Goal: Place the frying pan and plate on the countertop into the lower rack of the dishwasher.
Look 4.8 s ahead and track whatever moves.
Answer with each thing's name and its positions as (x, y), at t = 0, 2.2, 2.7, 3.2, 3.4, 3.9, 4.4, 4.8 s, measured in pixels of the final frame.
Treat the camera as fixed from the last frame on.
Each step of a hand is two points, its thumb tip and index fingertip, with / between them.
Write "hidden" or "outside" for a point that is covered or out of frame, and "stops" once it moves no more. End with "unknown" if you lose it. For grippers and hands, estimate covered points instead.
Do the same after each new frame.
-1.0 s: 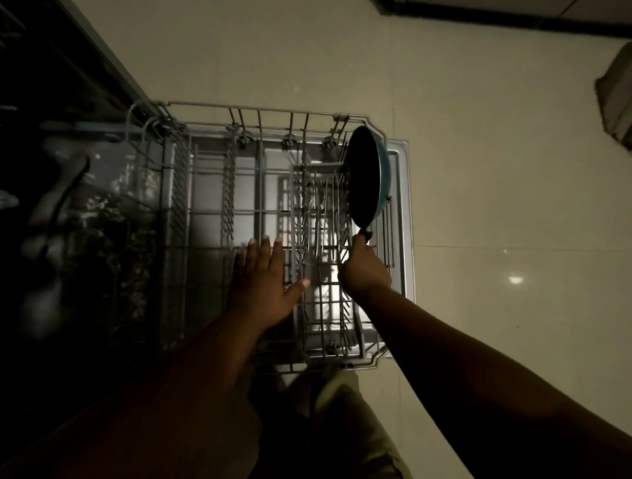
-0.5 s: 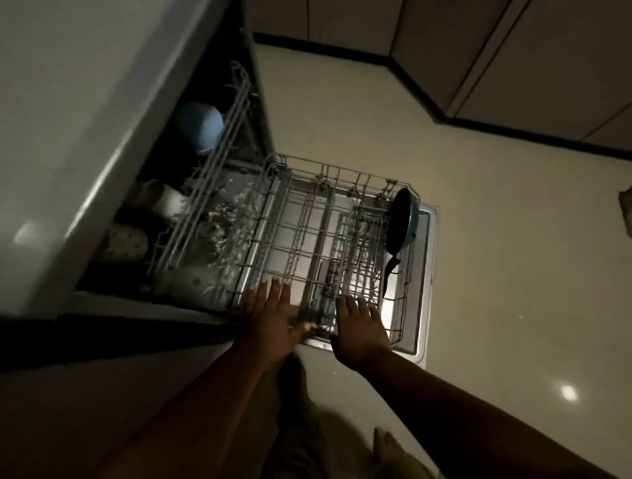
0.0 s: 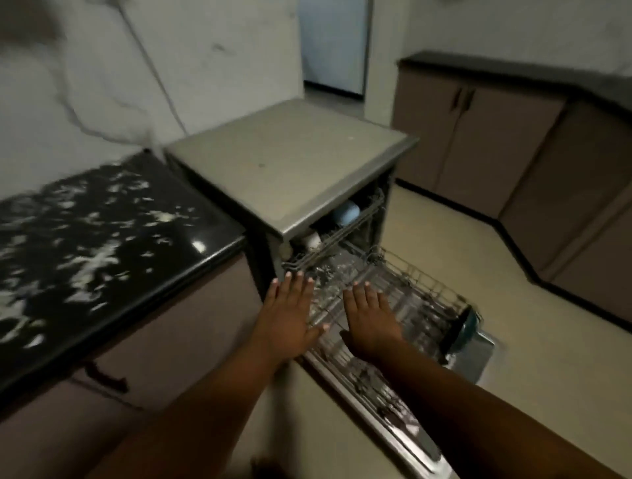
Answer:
dark grey speckled plate: hidden hidden hidden outside outside outside (370, 175) (435, 232)
white plate: hidden hidden outside outside outside outside (268, 209) (369, 260)

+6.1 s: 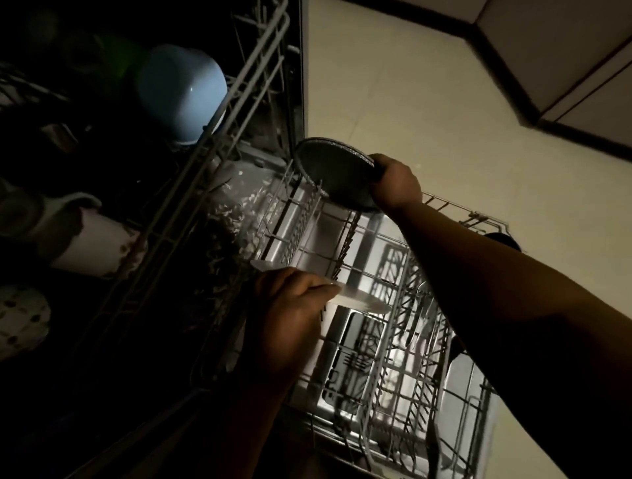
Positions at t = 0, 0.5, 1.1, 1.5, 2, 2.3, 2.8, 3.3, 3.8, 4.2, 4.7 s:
dark grey speckled plate: (341, 174) (374, 156) stops
white plate: (336, 292) (351, 247) (356, 193) (352, 195) (349, 179) stops
left hand: (323, 297)/(338, 289) (337, 240)/(350, 232) (353, 165)/(373, 163) (335, 197)/(357, 146) (359, 293)/(330, 224) outside/(282, 422) unknown
right hand: (368, 180)/(361, 163) (418, 215)/(429, 209) (403, 313)/(408, 305) (394, 305)/(398, 294) (396, 319)/(403, 263) outside/(482, 422) unknown

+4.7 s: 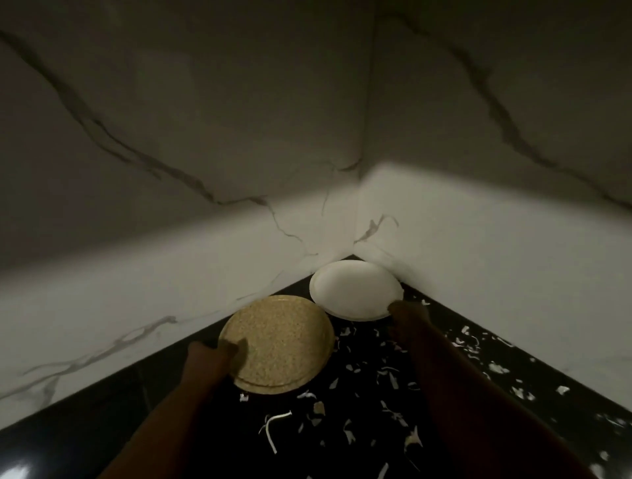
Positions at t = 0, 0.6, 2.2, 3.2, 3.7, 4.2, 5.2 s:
white plate: (355, 289) (376, 293) hidden hidden hidden hidden hidden
tan speckled plate: (276, 343) (244, 329) hidden hidden hidden hidden hidden
left hand: (239, 343)/(217, 350) (199, 349)/(207, 354) unknown
right hand: (387, 311)/(392, 315) (396, 317)/(408, 312) unknown

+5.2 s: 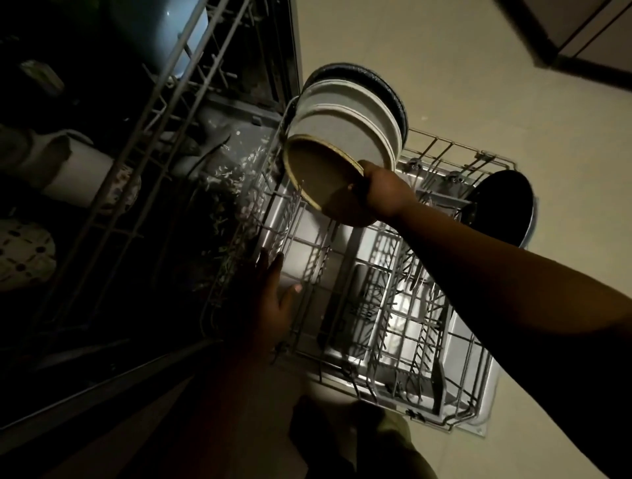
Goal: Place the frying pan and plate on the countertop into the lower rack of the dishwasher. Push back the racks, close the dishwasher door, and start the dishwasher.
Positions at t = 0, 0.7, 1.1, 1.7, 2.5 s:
lower dishwasher rack: (370, 272) (370, 261) (357, 265) (358, 260) (358, 260)
dishwasher door: (385, 291) (385, 291) (385, 291) (410, 281) (409, 268)
left hand: (303, 279)/(278, 255) (366, 416)/(349, 384) (444, 405)/(458, 412) (474, 391)/(502, 390) (500, 432)/(499, 391)
right hand: (354, 185)/(353, 172) (434, 380)/(441, 350) (477, 414)/(466, 385) (541, 348)/(530, 327) (531, 205)/(513, 229)

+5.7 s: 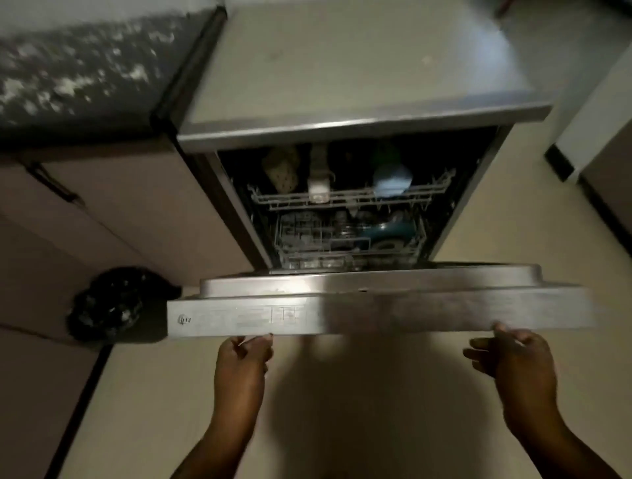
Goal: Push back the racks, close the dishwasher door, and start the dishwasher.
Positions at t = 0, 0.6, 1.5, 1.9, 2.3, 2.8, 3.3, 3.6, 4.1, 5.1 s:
dishwasher door: (375, 301) (356, 221) (354, 213) (338, 220) stops
left hand: (266, 337)/(262, 336) (286, 185)/(276, 92) (286, 149)/(287, 84) (287, 147)/(287, 84) (291, 115)/(286, 78) (225, 61)/(219, 34) outside outside outside (211, 164)/(208, 101)
right hand: (502, 326)/(491, 336) (378, 165)/(399, 95) (388, 154)/(385, 98) (388, 156)/(384, 102) (318, 93)/(366, 69) (222, 43)/(262, 29) outside outside outside (298, 143)/(286, 87)

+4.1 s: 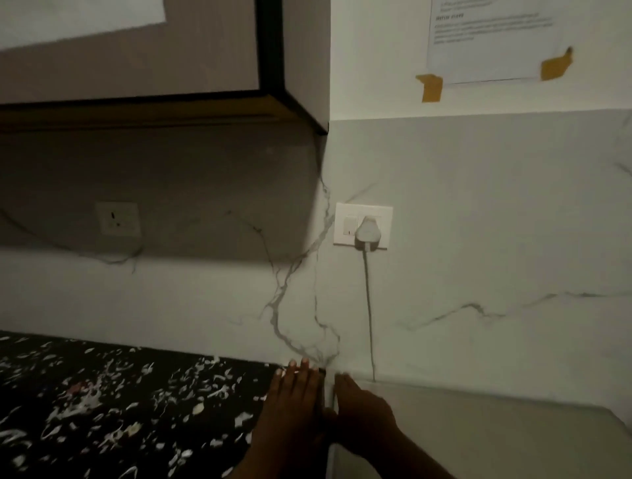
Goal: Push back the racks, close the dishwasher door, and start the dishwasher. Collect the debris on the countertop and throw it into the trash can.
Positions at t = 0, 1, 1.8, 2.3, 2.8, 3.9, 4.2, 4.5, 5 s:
left hand: (328, 430)/(308, 392) outside outside outside outside outside outside outside outside

